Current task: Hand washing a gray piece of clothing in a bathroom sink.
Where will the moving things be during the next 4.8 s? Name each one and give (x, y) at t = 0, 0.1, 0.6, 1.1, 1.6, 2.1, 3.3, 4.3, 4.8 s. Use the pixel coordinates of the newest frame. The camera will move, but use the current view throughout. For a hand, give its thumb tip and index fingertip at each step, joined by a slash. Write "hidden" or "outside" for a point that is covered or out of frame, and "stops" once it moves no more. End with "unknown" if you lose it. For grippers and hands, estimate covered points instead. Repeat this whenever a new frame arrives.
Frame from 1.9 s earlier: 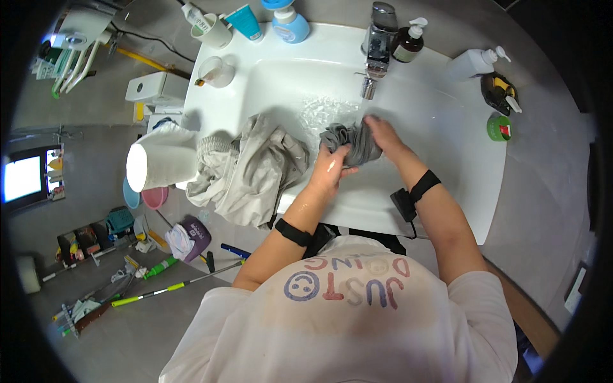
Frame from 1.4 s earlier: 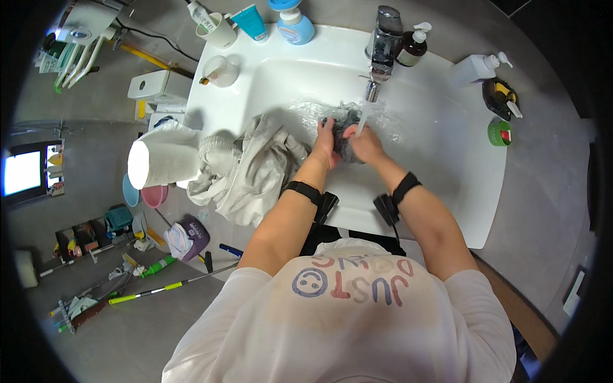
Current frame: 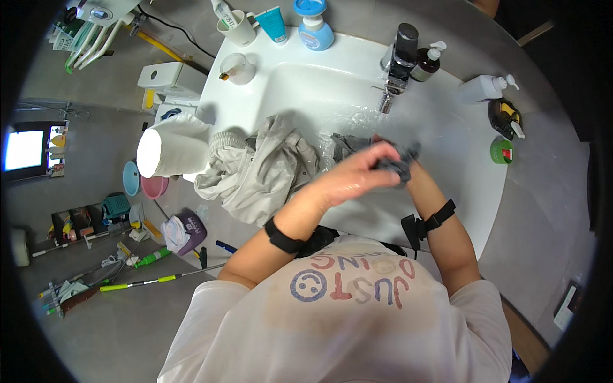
gray garment: (369, 151) (365, 158) (351, 152) (349, 151) (345, 161) (354, 152) (351, 150) stops
left hand: (391, 175)/(396, 162) (391, 194)/(397, 179) (337, 131)/(343, 139) (340, 136)/(352, 137) (335, 151)/(335, 159) (338, 127)/(368, 139) (342, 141)/(372, 156) (331, 136)/(335, 126) (340, 146)/(342, 131)
right hand: (381, 138)/(372, 131) (378, 152)/(373, 135) (362, 151)/(354, 136) (345, 136)/(353, 136) (362, 165)/(358, 146) (356, 179)/(355, 152) (346, 167)/(360, 162) (350, 144)/(356, 139) (358, 137)/(358, 132)

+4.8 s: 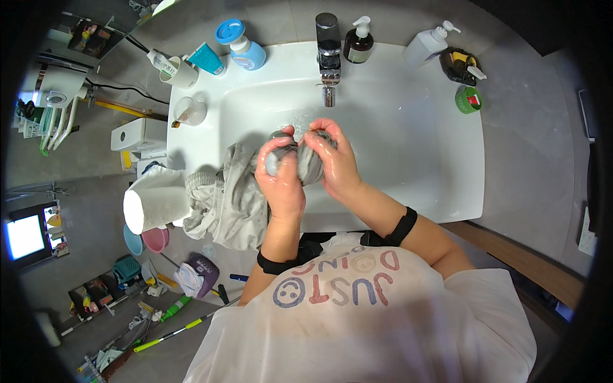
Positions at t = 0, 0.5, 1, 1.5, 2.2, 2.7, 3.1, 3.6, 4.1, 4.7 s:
gray garment: (302, 158) (349, 183) hidden hidden (270, 194) (263, 202) (269, 213) (282, 212) (275, 191) (255, 188)
left hand: (293, 154)/(291, 141) (352, 204)/(362, 194) (376, 212)/(376, 207) (375, 222)/(373, 218) (243, 186)/(250, 178) (227, 196)/(239, 184) (235, 205)/(247, 196) (250, 200)/(257, 191) (244, 181)/(250, 175) (220, 183)/(234, 173)
right hand: (308, 140)/(306, 136) (309, 176)/(305, 182) (328, 199)/(330, 204) (329, 199)/(335, 204) (313, 160)/(309, 165) (334, 160)/(332, 154) (341, 152)/(339, 148) (355, 160)/(358, 146) (384, 188)/(387, 185) (384, 188)/(388, 187)

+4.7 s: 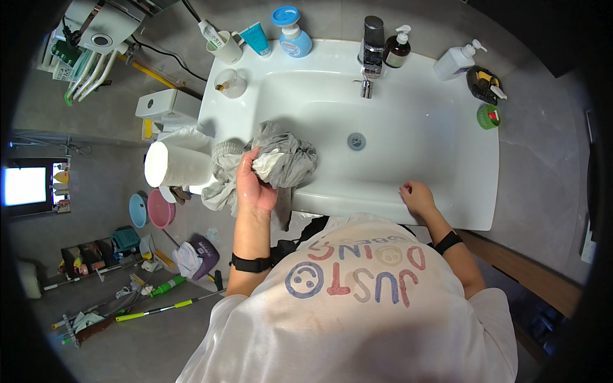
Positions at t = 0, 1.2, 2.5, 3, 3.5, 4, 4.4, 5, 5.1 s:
gray garment: (285, 161) (287, 157) (299, 176) (301, 173) (297, 171) (299, 171) (304, 171) (307, 174) (308, 175)
left hand: (253, 150)/(267, 143) (256, 145)/(269, 138) (269, 163)/(273, 159) (271, 160)/(275, 156) (267, 159)/(274, 154) (268, 160)/(273, 155) (277, 158)/(278, 155) (282, 161)/(282, 159) (280, 162)/(282, 158)
right hand: (402, 189)/(406, 189) (401, 187)/(405, 188) (375, 54)/(369, 40) (379, 55)/(376, 49) (379, 55)/(375, 49) (373, 42)/(371, 31) (376, 103)/(354, 104) (356, 86)/(335, 88) (360, 95)/(339, 95)

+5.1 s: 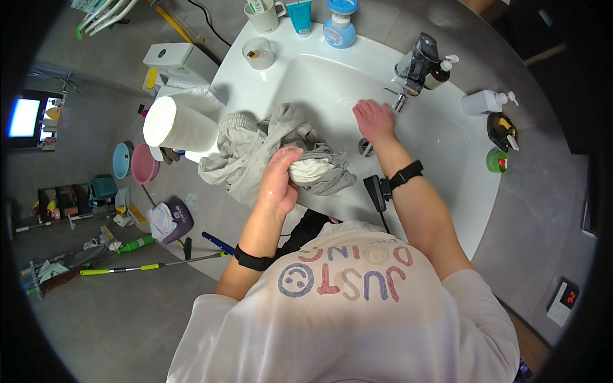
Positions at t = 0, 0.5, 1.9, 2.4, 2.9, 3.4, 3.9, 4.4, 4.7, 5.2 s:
gray garment: (321, 170) (318, 166) (333, 168) (325, 174) (328, 176) (330, 172) (324, 171) (328, 165) (348, 158) (382, 154)
left hand: (296, 151)/(298, 146) (295, 146)/(295, 143) (311, 151)/(311, 148) (306, 155)/(304, 151) (306, 157)/(306, 153) (309, 152)/(306, 150) (302, 153)/(298, 150) (306, 147)/(304, 144) (335, 150)/(333, 138) (339, 140)/(340, 136)
right hand: (386, 103)/(364, 97) (355, 146)/(354, 155) (385, 110)/(381, 113) (434, 132)/(429, 134) (435, 99)/(419, 98) (375, 119)/(365, 124) (377, 166)/(378, 163) (357, 162)/(359, 150) (364, 139)/(353, 147) (433, 152)/(432, 145)

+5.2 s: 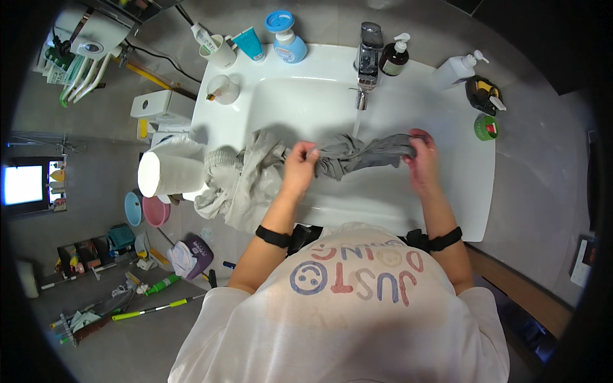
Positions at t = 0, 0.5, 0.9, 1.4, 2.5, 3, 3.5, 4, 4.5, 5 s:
gray garment: (359, 155) (344, 140) (361, 136) (376, 148) (367, 168) (336, 174) (402, 166) (398, 157) (407, 164) (377, 162)
left hand: (316, 152)/(316, 148) (299, 122)/(314, 113) (308, 119)/(299, 109) (268, 123)/(260, 123) (308, 155)/(298, 153) (267, 127)/(304, 119) (351, 162)/(348, 167) (359, 161)/(337, 137) (308, 143)/(326, 121) (307, 147)/(314, 130)
right hand: (410, 140)/(407, 133) (410, 159)/(414, 145) (431, 132)/(422, 132) (504, 143)/(499, 131) (444, 166)/(444, 160) (410, 194)/(407, 195) (472, 144)/(465, 133) (430, 177)/(441, 137) (504, 156)/(511, 142) (498, 143)/(498, 126)

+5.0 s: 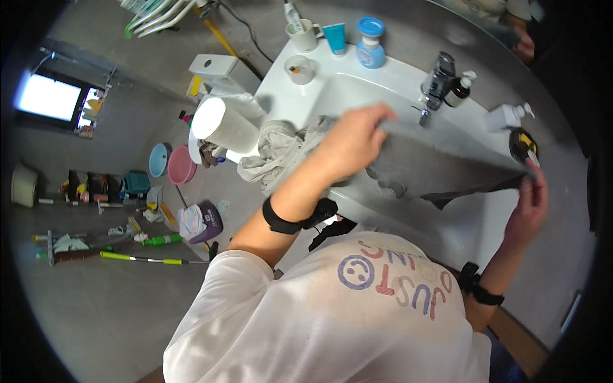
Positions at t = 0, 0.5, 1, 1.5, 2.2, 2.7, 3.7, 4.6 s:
gray garment: (431, 168) (429, 174) (429, 186) (450, 164) (405, 168) (388, 177) (402, 178) (385, 154)
left hand: (380, 134)/(389, 122) (380, 155)/(380, 155) (411, 205)/(413, 188) (436, 176)/(443, 163) (385, 139)/(383, 136) (374, 152)/(360, 149) (387, 153)/(393, 161) (382, 145)/(392, 150)
right hand: (528, 181)/(530, 167) (496, 182)/(498, 175) (457, 184)/(458, 177) (454, 184)/(464, 154) (421, 175)/(429, 163) (400, 169)/(403, 159) (409, 151)/(409, 155) (383, 150)/(386, 148)

